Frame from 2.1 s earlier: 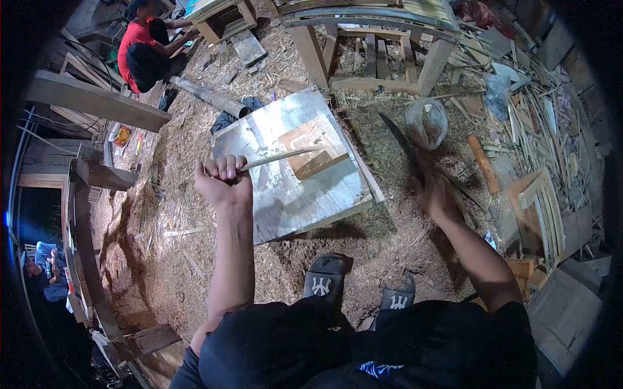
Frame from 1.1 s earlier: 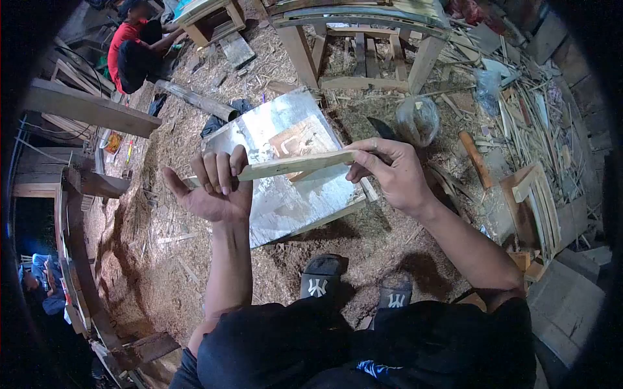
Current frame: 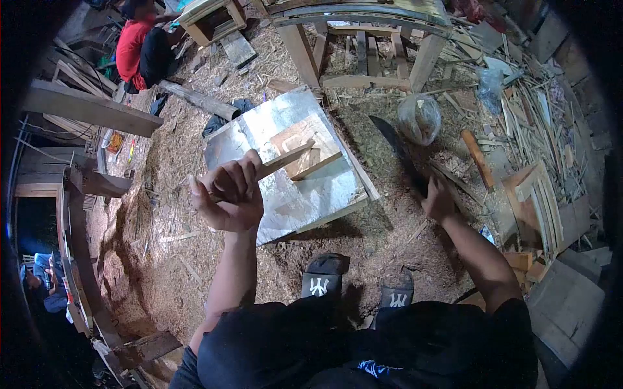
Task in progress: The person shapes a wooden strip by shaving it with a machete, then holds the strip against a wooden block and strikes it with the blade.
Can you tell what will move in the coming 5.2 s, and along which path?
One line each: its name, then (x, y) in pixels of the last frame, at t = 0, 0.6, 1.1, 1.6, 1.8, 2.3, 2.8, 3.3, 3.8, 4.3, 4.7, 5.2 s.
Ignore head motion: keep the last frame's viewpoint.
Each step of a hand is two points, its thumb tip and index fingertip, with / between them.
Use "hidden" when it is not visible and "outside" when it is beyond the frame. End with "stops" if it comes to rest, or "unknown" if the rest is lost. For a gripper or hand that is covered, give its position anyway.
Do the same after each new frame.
thin wooden strip: (263, 170) (272, 169) (278, 170) (281, 162) (284, 164) (283, 171) (277, 169) (277, 165) (275, 166) (273, 165) (273, 162) (279, 155)
machete with black handle: (407, 163) (410, 170) (389, 139) (341, 146) (343, 149) (336, 151) (324, 144) (327, 143) (328, 133) (334, 146) (325, 150) (339, 145)
left hand: (183, 183)/(227, 200) (172, 206)/(249, 185) (189, 223)/(265, 200) (180, 225)/(264, 193) (189, 207)/(270, 194) (191, 217)/(261, 205) (188, 211)/(253, 199) (186, 203)/(251, 197) (184, 199)/(245, 196) (184, 194)/(244, 194) (187, 186)/(249, 186) (185, 169)/(249, 173)
right hand: (420, 189)/(432, 171) (403, 185)/(406, 198) (402, 161)/(400, 191) (365, 189)/(367, 203) (364, 192)/(367, 209) (357, 194)/(357, 197) (353, 194)/(347, 161) (353, 190)/(347, 163) (355, 188)/(348, 155) (359, 194)/(353, 161) (353, 195)/(345, 163) (355, 192)/(351, 160)

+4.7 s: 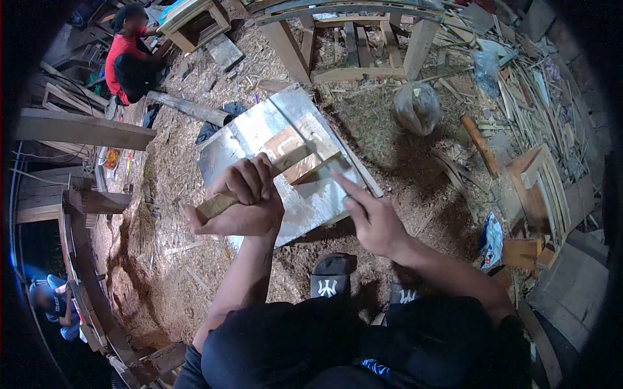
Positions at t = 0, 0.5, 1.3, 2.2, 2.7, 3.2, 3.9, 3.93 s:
thin wooden strip: (265, 173) (271, 166) (267, 174) (274, 169) stops
machete with black handle: (319, 159) (330, 149) (325, 132) (326, 154) (332, 152) (334, 129) (333, 153) (332, 144)
left hand: (177, 209)/(242, 201) (173, 191)/(241, 188) (162, 199)/(227, 196) (170, 212)/(241, 194) (169, 208)/(242, 192) (173, 208)/(248, 193) (171, 215)/(249, 194) (172, 215)/(249, 195)
right hand: (354, 199)/(343, 165) (356, 194)/(349, 161) (360, 194)/(352, 158) (355, 187)/(344, 164) (356, 187)/(347, 157) (365, 184)/(354, 153) (355, 196)/(348, 164) (356, 196)/(350, 164)

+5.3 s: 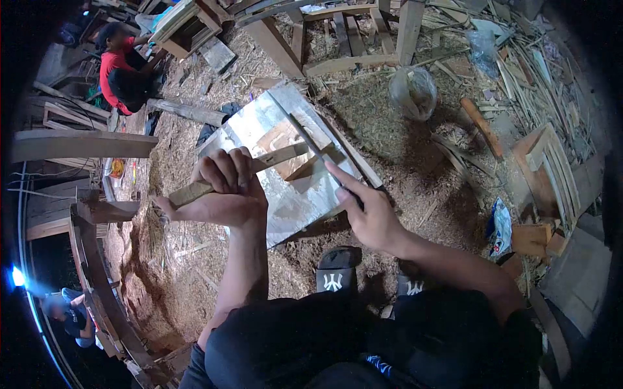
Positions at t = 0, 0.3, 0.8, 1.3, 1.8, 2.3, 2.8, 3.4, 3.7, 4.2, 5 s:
machete with black handle: (315, 152) (312, 155) (313, 148) (311, 164) (308, 137) (309, 131) (305, 127) (307, 146) (313, 138) (309, 150) (313, 147)
left hand: (150, 204)/(215, 190) (151, 207)/(214, 191) (155, 216)/(219, 194) (156, 221)/(220, 197) (150, 222)/(212, 209) (171, 177)/(211, 199) (168, 173)/(204, 203) (173, 171)/(210, 205) (172, 170)/(210, 203) stops
right hand: (342, 190)/(331, 162) (343, 193)/(334, 161) (341, 192)/(332, 160) (340, 204)/(330, 170) (343, 192)/(331, 161) (345, 190)/(336, 156) (345, 188)/(334, 153) (342, 195)/(331, 159) (348, 190)/(339, 155) stops

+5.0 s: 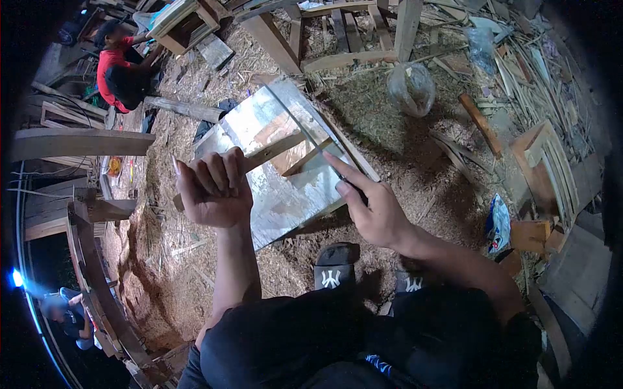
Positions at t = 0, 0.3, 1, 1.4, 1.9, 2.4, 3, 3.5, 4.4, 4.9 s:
machete with black handle: (311, 141) (317, 138) (313, 146) (312, 143) (314, 132) (306, 129) (322, 148) (314, 126) (318, 165) (318, 154)
left hand: (172, 161)/(206, 194) (173, 158)/(207, 194) (173, 157)/(203, 187) stops
right hand: (343, 185)/(332, 151) (342, 179)/(332, 144) (343, 188)/(334, 157) (341, 185)/(332, 154) (343, 181)/(336, 144) (346, 189)/(334, 155) (350, 183)/(352, 181) (350, 189)/(353, 207) stops

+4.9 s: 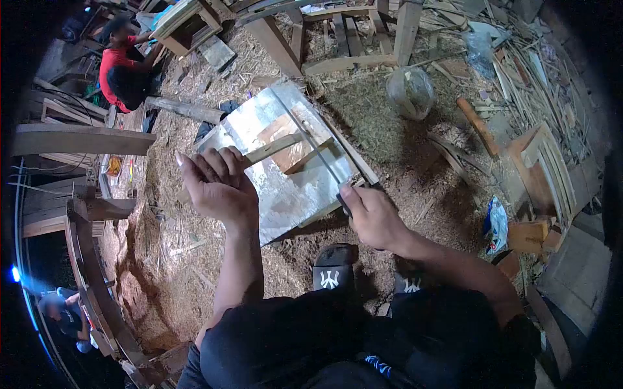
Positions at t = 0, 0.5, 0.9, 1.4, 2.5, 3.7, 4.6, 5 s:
thin wooden strip: (246, 159) (245, 161) (243, 162) (245, 160) (241, 158) (302, 128) (305, 118) (304, 118)
machete with black handle: (319, 153) (310, 140) (304, 141) (313, 149) (393, 141) (341, 178) stops
left hand: (180, 151)/(205, 178) (180, 153)/(205, 179) (180, 154)/(204, 181) (180, 151)/(204, 177) (150, 183)/(194, 182) (229, 130)/(253, 126) (233, 136)/(242, 123) (237, 138)/(241, 128)
right hand: (344, 185)/(353, 206) (345, 188)/(351, 208) (346, 196)/(349, 211) (343, 192)/(353, 206) (403, 160)/(413, 158) (379, 105)/(378, 121) (384, 100)/(374, 90) (388, 93)/(385, 96)

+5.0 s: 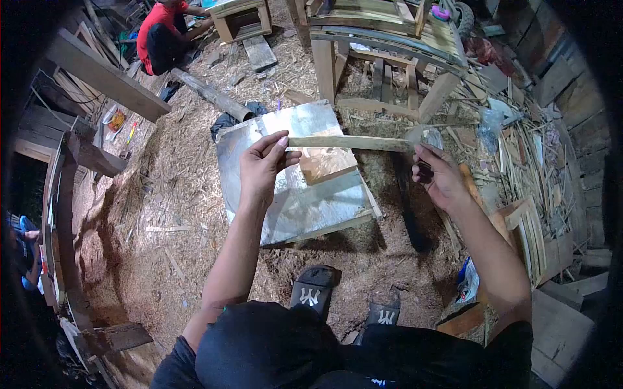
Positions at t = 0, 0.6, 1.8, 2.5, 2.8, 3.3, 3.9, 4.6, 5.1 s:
thin wooden strip: (349, 142) (355, 143) (346, 178) (316, 182) (293, 184) (282, 182) (294, 200) (297, 193) (296, 195)
machete with black handle: (405, 194) (405, 194) (405, 194) (405, 194) (402, 189) (408, 188) (415, 128) (388, 131) (379, 128)
left hand: (284, 138)/(286, 131) (283, 137)/(283, 127) (327, 155)/(333, 154) (315, 159)/(312, 152) (299, 166)/(300, 162) (290, 186)/(286, 177) (303, 192)/(306, 191) (302, 194)/(301, 181) (302, 196)/(299, 186)
right hand: (420, 145)/(415, 146) (423, 150)/(416, 137) (357, 211)/(355, 208) (385, 204)/(381, 208) (410, 215)/(424, 212) (403, 226)/(407, 226) (376, 197)/(377, 205) (361, 199)/(370, 200) (361, 200)/(369, 198)

